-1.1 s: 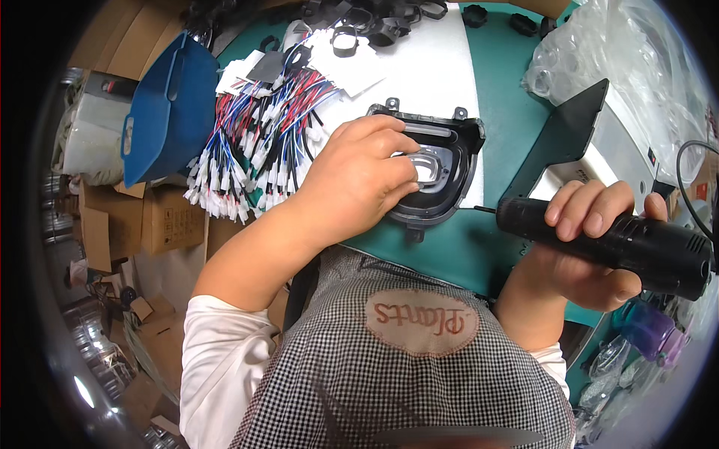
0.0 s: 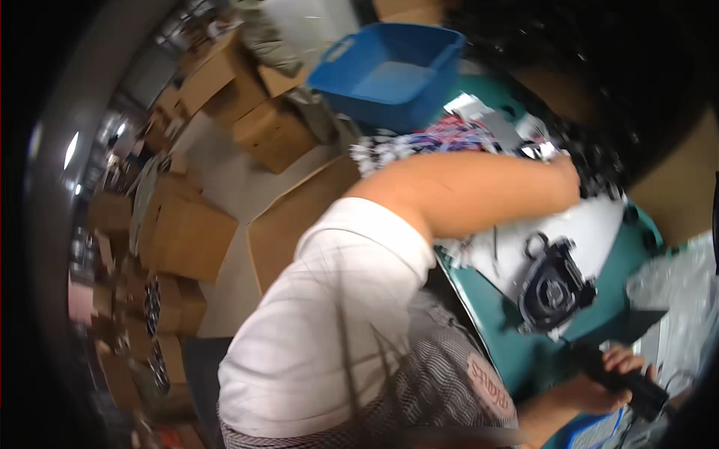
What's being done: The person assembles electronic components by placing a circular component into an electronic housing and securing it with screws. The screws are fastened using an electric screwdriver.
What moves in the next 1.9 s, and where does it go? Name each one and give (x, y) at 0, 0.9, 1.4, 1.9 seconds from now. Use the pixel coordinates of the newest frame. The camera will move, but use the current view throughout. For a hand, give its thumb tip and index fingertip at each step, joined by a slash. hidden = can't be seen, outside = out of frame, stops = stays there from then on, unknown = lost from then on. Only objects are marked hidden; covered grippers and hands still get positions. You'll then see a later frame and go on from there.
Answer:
black electric screwdriver: (620, 379) (624, 396) (611, 446) (618, 432)
thin circuit board with colored wires: hidden (585, 109) (547, 262) (541, 273)
left hand: (555, 197)/(565, 186) (584, 148)/(585, 92) (517, 289)/(554, 244) (516, 301)/(551, 250)
right hand: (625, 401)/(652, 359) (626, 419)/(658, 378) unknown

